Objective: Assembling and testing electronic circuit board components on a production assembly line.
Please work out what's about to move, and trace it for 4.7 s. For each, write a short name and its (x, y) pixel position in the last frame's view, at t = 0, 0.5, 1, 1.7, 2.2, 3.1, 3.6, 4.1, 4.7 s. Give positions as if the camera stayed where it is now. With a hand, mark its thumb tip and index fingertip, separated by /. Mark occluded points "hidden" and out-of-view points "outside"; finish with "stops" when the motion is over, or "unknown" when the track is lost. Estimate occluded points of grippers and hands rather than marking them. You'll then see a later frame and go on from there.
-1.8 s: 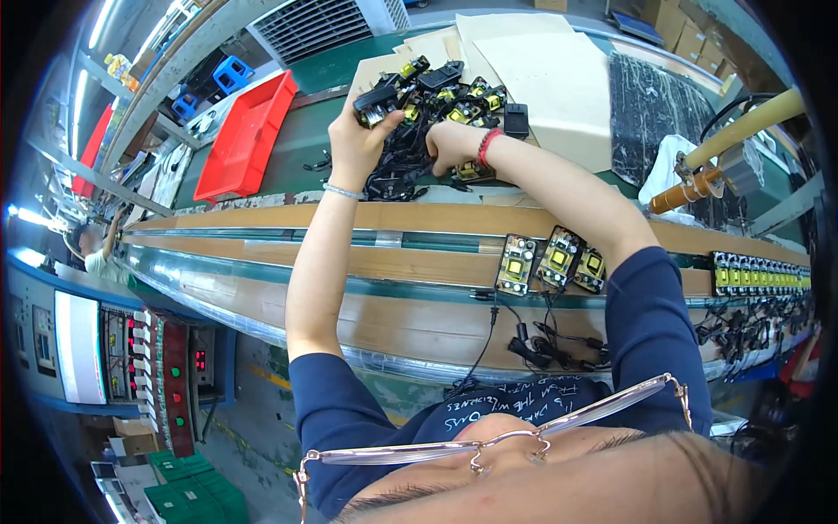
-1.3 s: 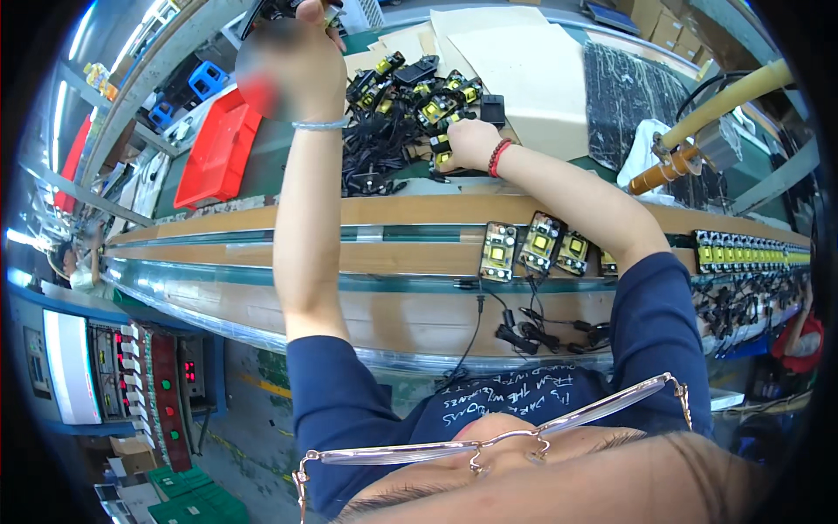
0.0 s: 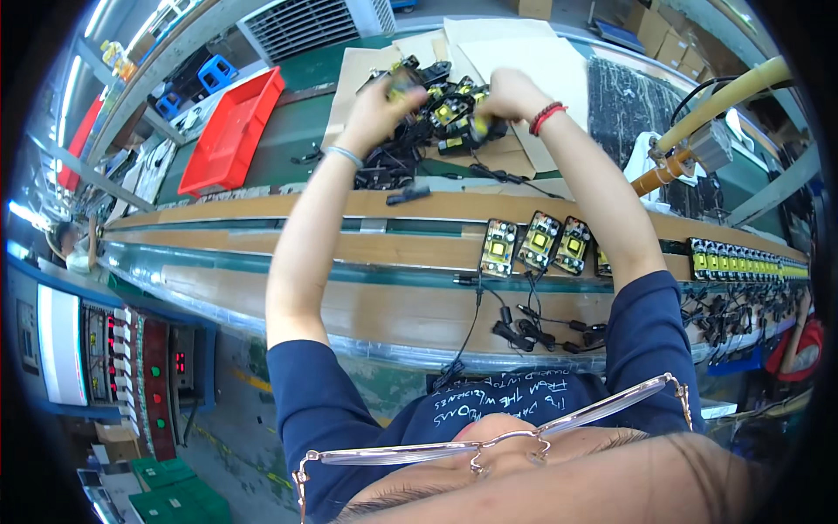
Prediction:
open power adapter with circuit board and cable: (399, 89) (370, 78) (286, 62) (222, 103) (282, 142) (304, 186) (338, 277) (214, 251) (357, 230)
open power adapter with circuit board and cable: hidden hidden (328, 85) (287, 202) (323, 230) (328, 231) (304, 201) (369, 218) (434, 247)
open power adapter with circuit board and cable: (433, 73) (433, 73) (414, 51) (355, 27) (388, 261) (449, 250) (470, 239) stops
left hand: (425, 95)/(403, 99) (379, 73)/(363, 72) (292, 66)/(301, 66) (246, 92)/(254, 85) (311, 142)/(317, 135) (306, 173)/(341, 168) (357, 287)/(376, 250) (166, 259)/(209, 247) (363, 223)/(344, 240)
right hand: (489, 117)/(501, 113) (446, 61)/(467, 69) (411, 59)/(431, 43) (382, 32)/outside (418, 264)/(386, 229) (464, 237)/(485, 227) (308, 217)/(317, 183) (344, 218)/(360, 198) (415, 219)/(433, 197)

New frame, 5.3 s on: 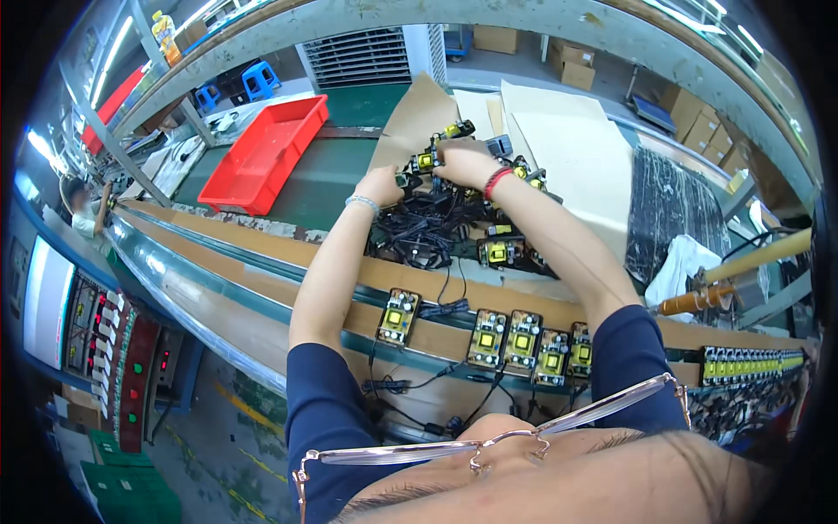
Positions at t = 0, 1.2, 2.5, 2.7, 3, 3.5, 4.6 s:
open power adapter with circuit board and cable: (409, 178) (407, 176) (400, 150) (398, 152) (404, 149) (321, 97) (383, 308)
left hand: (398, 185)/(392, 180) (400, 187)/(400, 185) (382, 139)/(409, 145) (371, 143)/(405, 144) (383, 141)/(414, 143) (338, 93)/(332, 79) (408, 204)/(404, 197)
right hand: (435, 166)/(451, 162) (408, 160)/(410, 165) (404, 168)/(419, 158) (401, 166)/(417, 157) (405, 164)/(424, 154) (430, 150)/(437, 115) (495, 157)/(478, 143)

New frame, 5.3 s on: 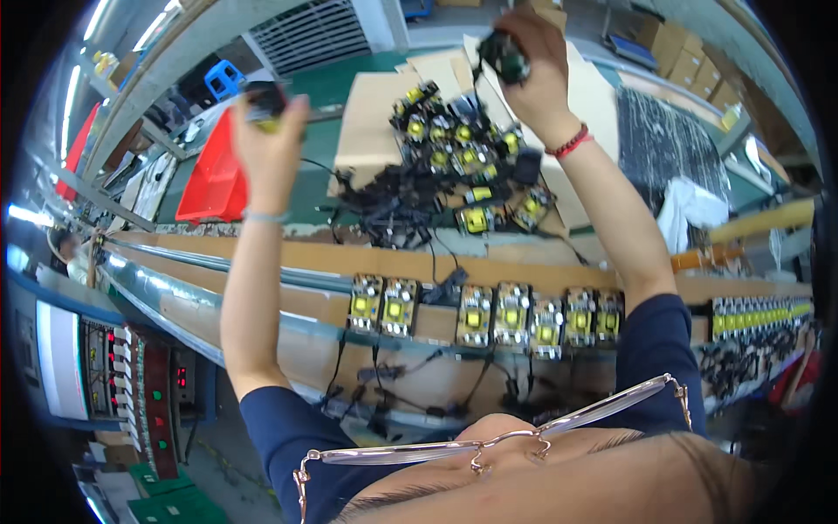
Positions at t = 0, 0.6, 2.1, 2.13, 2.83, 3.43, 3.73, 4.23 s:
open power adapter with circuit board and cable: (474, 314) (474, 314) (504, 323) (474, 319) stops
open power adapter with circuit board and cable: (266, 105) (296, 264) (335, 303) stops
open power adapter with circuit board and cable: (504, 56) (746, 381) hidden hidden hidden hidden hidden hidden
open power adapter with circuit board and cable: hidden hidden hidden hidden (399, 198) (329, 155) (211, 235) hidden
left hand: (289, 99)/(263, 93) (306, 271)/(279, 244) (492, 298)/(496, 263) (486, 289)/(488, 255) (397, 215)/(396, 200) (319, 151)/(336, 151) (196, 235)/(218, 231) (403, 79)/(408, 59)
right hand: (496, 48)/(503, 18) (727, 379)/(758, 356) (642, 330)/(647, 284) (642, 330)/(647, 283) (633, 330)/(640, 286) (638, 329)/(643, 290) (640, 328)/(645, 290) (647, 323)/(649, 288)

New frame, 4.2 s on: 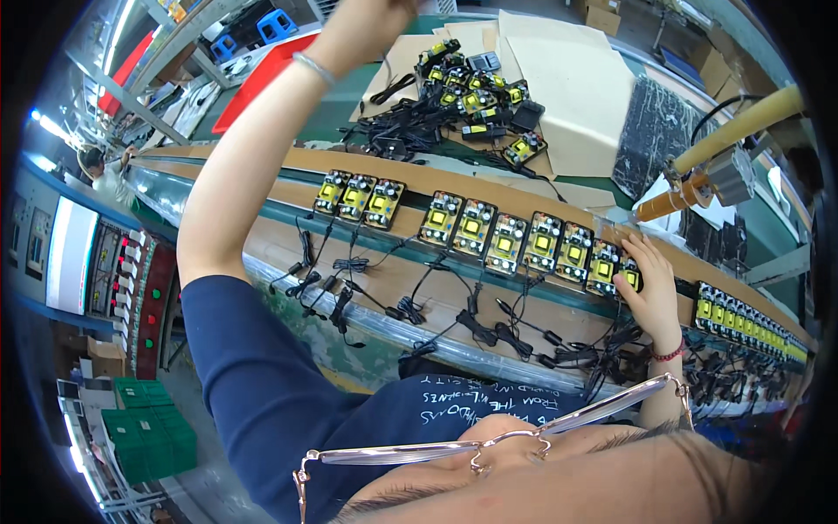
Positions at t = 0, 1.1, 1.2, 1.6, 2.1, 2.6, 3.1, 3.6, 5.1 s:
open power adapter with circuit board and cable: hidden (397, 27) (429, 44) (408, 65) (409, 50) (395, 36) (170, 102) (258, 182) hidden
left hand: (403, 25)/(409, 10) (391, 39)/(385, 23) (423, 55)/(414, 38) (414, 82)/(406, 70) (412, 63)/(403, 50) (399, 50)/(391, 41) (166, 115)/(176, 87) (260, 180)/(255, 186) (469, 197)/(468, 156)
right hand: (621, 280)/(627, 244) (612, 299)/(620, 255) (615, 297)/(624, 252) (436, 149)/(434, 150) (398, 149)/(402, 150) (395, 120)/(399, 119) (335, 177)/(337, 173) (457, 345)/(436, 317) (541, 256)/(567, 236)

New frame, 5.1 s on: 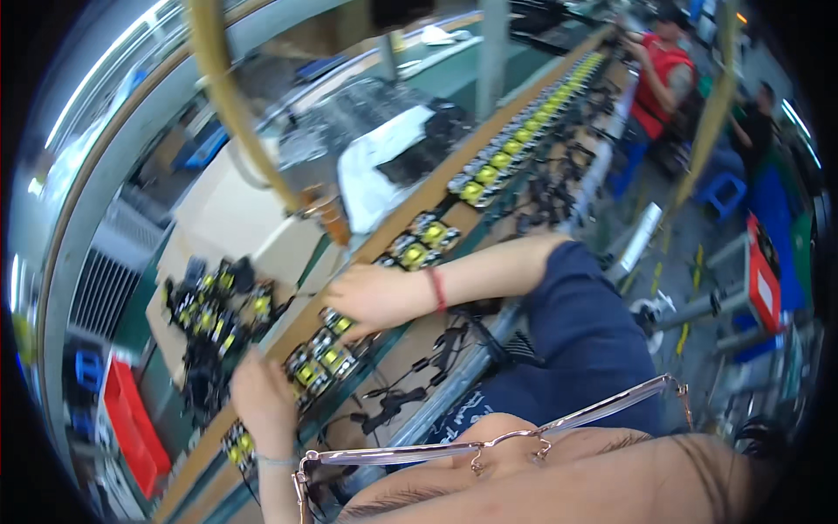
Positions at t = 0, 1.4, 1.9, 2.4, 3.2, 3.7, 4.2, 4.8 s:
hanging glue dispenser with brass handle: (329, 216) (329, 216) (324, 231) (382, 134) (371, 150) (378, 150) (380, 140) (386, 138)
left hand: (272, 365)/(243, 347) (219, 438)/(217, 435) (218, 417)/(219, 420) (209, 444)/(211, 431) (205, 445)/(207, 431) (203, 447)/(205, 435) (207, 460)/(207, 447) (207, 453)/(210, 439)
right hand: (346, 337)/(343, 305) (515, 152)/(527, 127) (342, 261)/(323, 244) (445, 108)/(361, 139) (398, 134)/(381, 176) (400, 123)/(389, 170) (403, 121)/(390, 159) (402, 121)/(388, 153)

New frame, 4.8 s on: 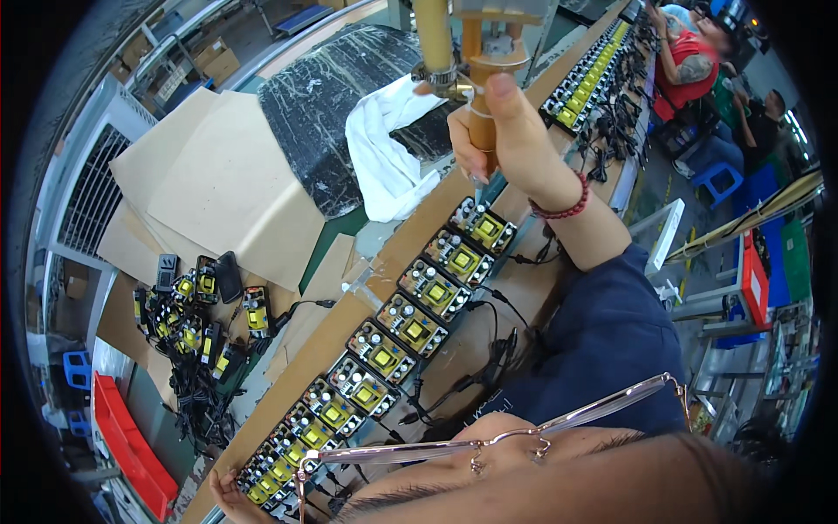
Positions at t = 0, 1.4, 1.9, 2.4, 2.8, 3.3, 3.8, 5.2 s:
hanging glue dispenser with brass handle: (486, 111) (490, 194) (504, 162) (472, 129) (472, 120) (481, 107) (467, 113) (429, 135)
left hand: (222, 485)/(221, 469) (222, 479)/(218, 461) (228, 479)/(222, 462) (227, 481)/(226, 464) (228, 482)/(226, 466) (226, 482)/(227, 466) (226, 482)/(225, 465) (227, 469)/(230, 454)
right hand: (492, 83)/(441, 124) (481, 216)/(428, 225) (481, 163)/(435, 210) (450, 130)/(388, 165) (447, 125)/(396, 170) (457, 111)/(404, 161) (449, 106)/(412, 149) (398, 148)/(379, 192)

